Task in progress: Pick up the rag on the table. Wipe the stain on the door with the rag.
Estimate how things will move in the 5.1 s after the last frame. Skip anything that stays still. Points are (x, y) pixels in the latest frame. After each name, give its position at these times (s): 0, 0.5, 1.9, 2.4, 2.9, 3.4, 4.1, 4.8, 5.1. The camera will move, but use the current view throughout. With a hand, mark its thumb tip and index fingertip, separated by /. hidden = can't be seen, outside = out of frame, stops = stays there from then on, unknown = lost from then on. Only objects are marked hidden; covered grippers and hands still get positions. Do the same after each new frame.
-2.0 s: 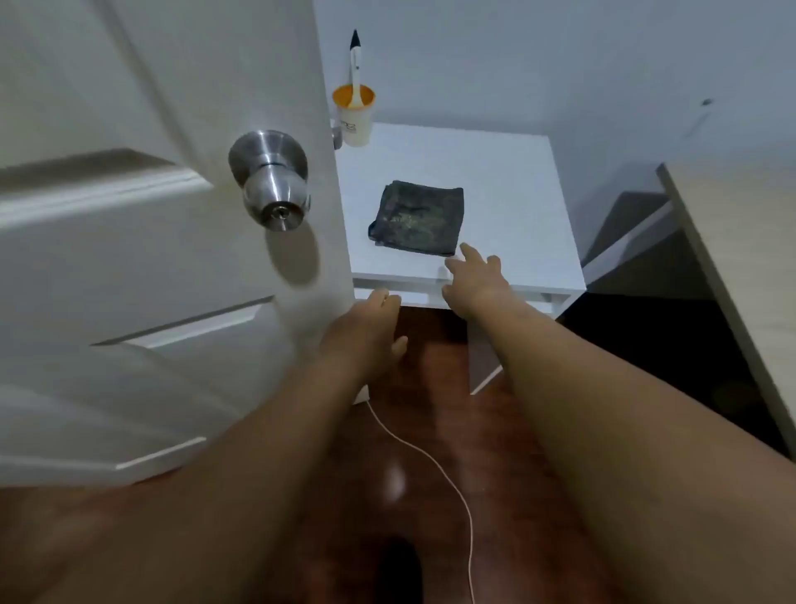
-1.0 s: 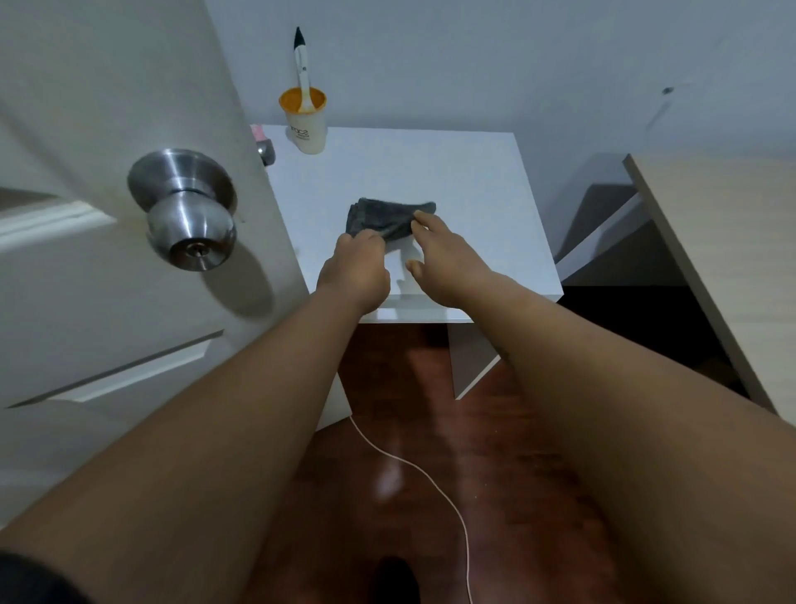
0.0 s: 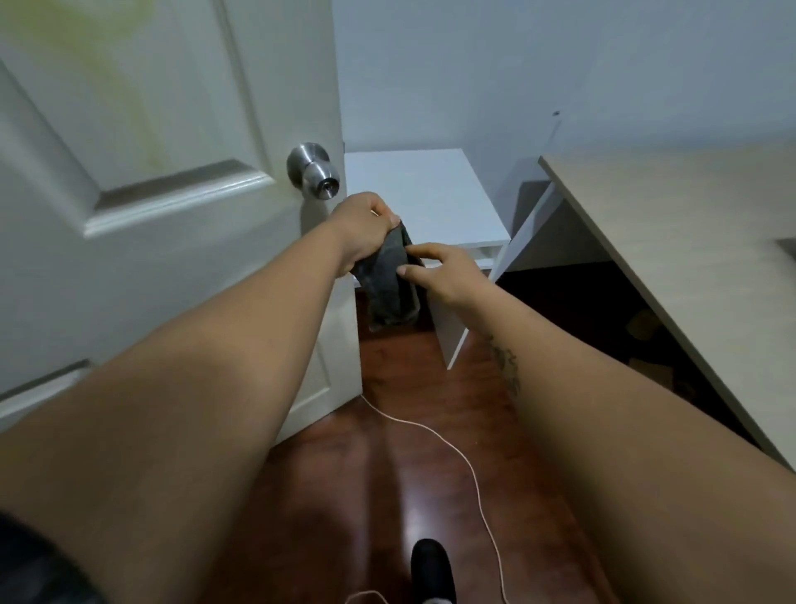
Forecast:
dark gray rag: (389, 279) (301, 336) outside outside hidden hidden hidden hidden hidden
left hand: (397, 210)/(395, 220) (288, 257)/(277, 264) outside outside unknown
right hand: (399, 265)/(404, 248) (294, 271)/(292, 282) outside unknown

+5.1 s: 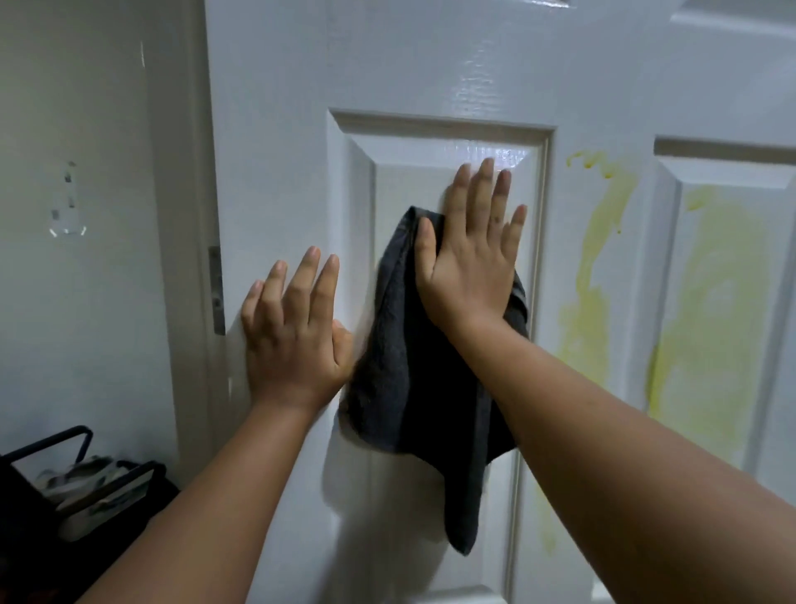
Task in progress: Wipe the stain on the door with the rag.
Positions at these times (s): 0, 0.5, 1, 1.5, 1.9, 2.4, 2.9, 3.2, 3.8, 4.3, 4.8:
dark gray rag: (429, 374) (431, 396) (429, 373) (430, 337) (445, 322) (435, 329) (453, 323) (416, 352) (442, 375) (429, 430) (410, 382)
left hand: (326, 319)/(322, 257) (317, 327)/(307, 273) (315, 333)/(303, 280) (316, 334)/(303, 280) (315, 334)/(302, 279) (316, 336)/(303, 280) (318, 335)/(302, 280) (318, 335)/(303, 281) (319, 335)/(305, 280) (336, 352)/(312, 290) (331, 352)/(311, 295)
right hand: (425, 223)/(467, 170) (430, 251)/(459, 196) (428, 228)/(449, 172) (444, 183)/(474, 130) (403, 173)/(412, 109) (386, 179)/(397, 114) (419, 164)/(441, 102) (361, 252)/(344, 190) (369, 282)/(342, 231) (383, 345)/(363, 297) (389, 240)/(403, 184)

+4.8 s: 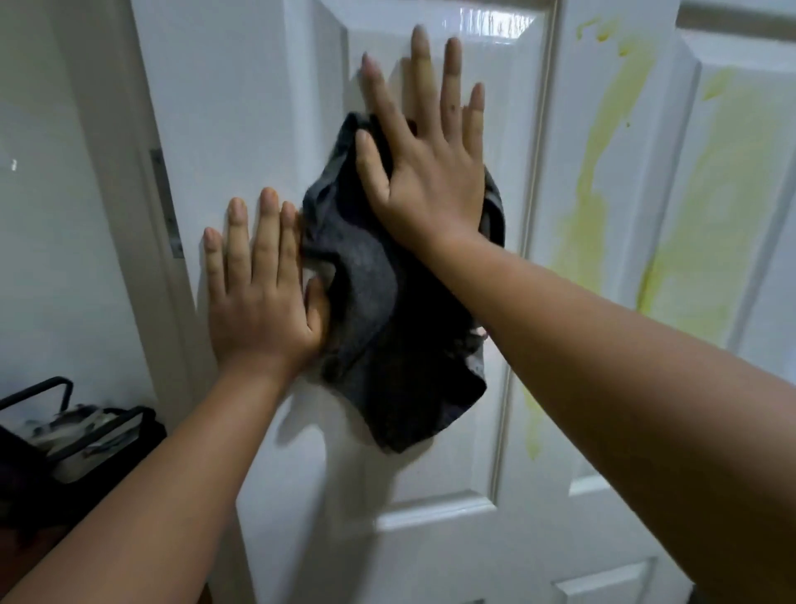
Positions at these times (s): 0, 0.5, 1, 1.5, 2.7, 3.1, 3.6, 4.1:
dark gray rag: (398, 299) (430, 460) (409, 236) (423, 420) (450, 279) (443, 205) (394, 304) (425, 387)
left hand: (309, 270)/(280, 204) (315, 315)/(284, 259) (311, 320)/(286, 275) (313, 315)/(285, 261) (308, 215)/(269, 165) (296, 185)/(257, 117) (276, 193)/(255, 119) (288, 248)/(262, 180)
right hand: (368, 132)/(382, 59) (382, 367)/(370, 319) (399, 50)/outside (374, 308)/(372, 251) (437, 90)/(427, 88) (377, 46)/(358, 33) (388, 170)/(388, 158) (448, 281)/(455, 272)

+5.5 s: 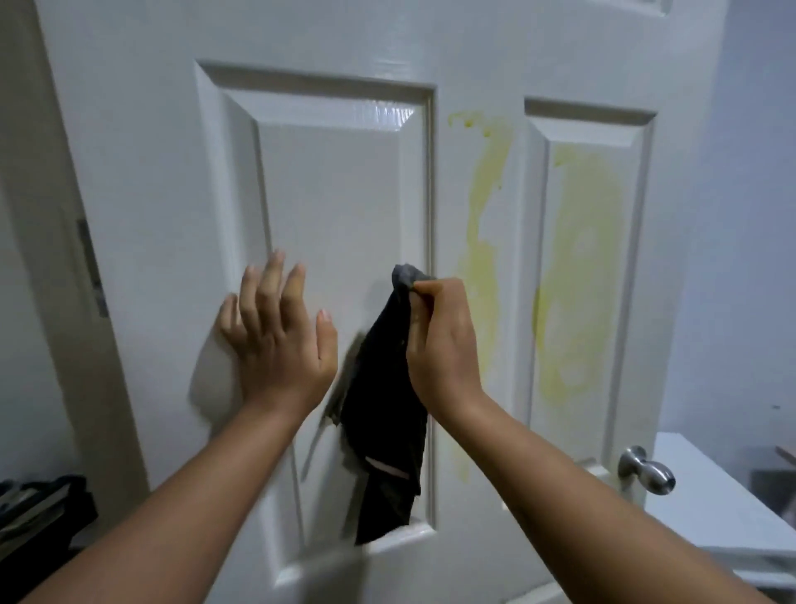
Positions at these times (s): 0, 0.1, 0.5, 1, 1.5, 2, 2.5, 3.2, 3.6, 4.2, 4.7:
dark gray rag: (386, 399) (418, 345) (518, 232) (502, 256) (481, 290) (484, 323) (470, 347) (482, 375) (481, 398) (512, 418) (483, 486)
left hand: (317, 312)/(290, 266) (342, 266)/(314, 218) (367, 209)/(342, 165) (368, 211)/(345, 162) (364, 213)/(347, 161) (366, 215)/(351, 163) (365, 216)/(350, 164) (367, 216)/(352, 163) (374, 257)/(361, 204) (383, 317)/(369, 267) (389, 348)/(371, 295)
right hand: (417, 294)/(413, 292) (443, 224)/(444, 218) (525, 83)/(517, 87) (448, 149)/(447, 141) (456, 164)/(458, 167) (462, 212)/(464, 212) (444, 237)/(447, 235) (474, 268)/(473, 277) (459, 294)/(461, 292) (484, 340)/(484, 340) (467, 405)/(463, 401)

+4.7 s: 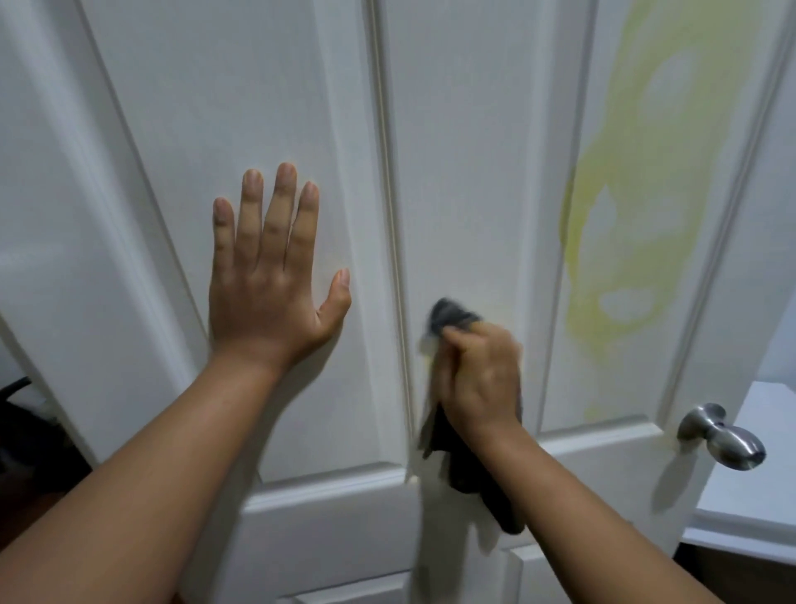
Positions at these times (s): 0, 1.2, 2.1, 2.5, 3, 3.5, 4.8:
dark gray rag: (463, 442) (410, 498) (474, 491) (599, 345) (693, 147) (687, 151) (624, 268)
left hand: (336, 260)/(301, 182) (340, 308)/(306, 242) (344, 313)/(318, 248) (458, 197)/(432, 117) (514, 35)/outside (513, 33)/outside (516, 91)/outside
right hand: (455, 339)/(450, 334) (418, 423)/(412, 402) (483, 405)/(477, 403) (626, 143)/(622, 140) outside outside (604, 136)/(610, 125)

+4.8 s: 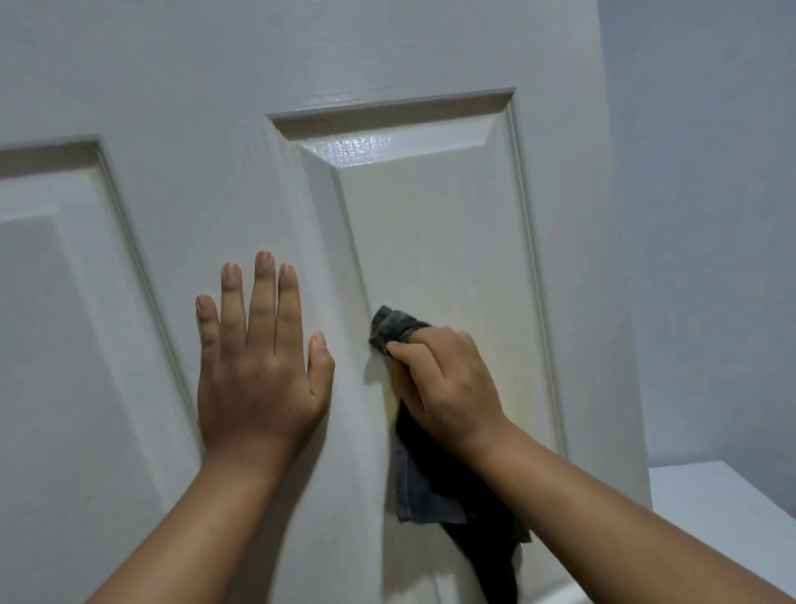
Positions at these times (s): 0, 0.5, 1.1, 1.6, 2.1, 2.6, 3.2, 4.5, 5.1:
dark gray rag: (442, 473) (473, 496) (427, 508) (498, 537) outside (474, 587) outside outside outside
left hand: (307, 328)/(273, 264) (304, 337)/(274, 274) (307, 337)/(276, 274) (310, 350)/(283, 287) (331, 415)/(299, 352) (355, 503)/(321, 450) (368, 562)/(337, 513) (475, 598)/outside outside
right hand: (402, 344)/(403, 335) (478, 357)/(483, 347) (391, 378)/(380, 366) (516, 392)/(518, 381) (415, 508)/(405, 488) (509, 484)/(516, 465) (505, 567)/(504, 548) outside outside

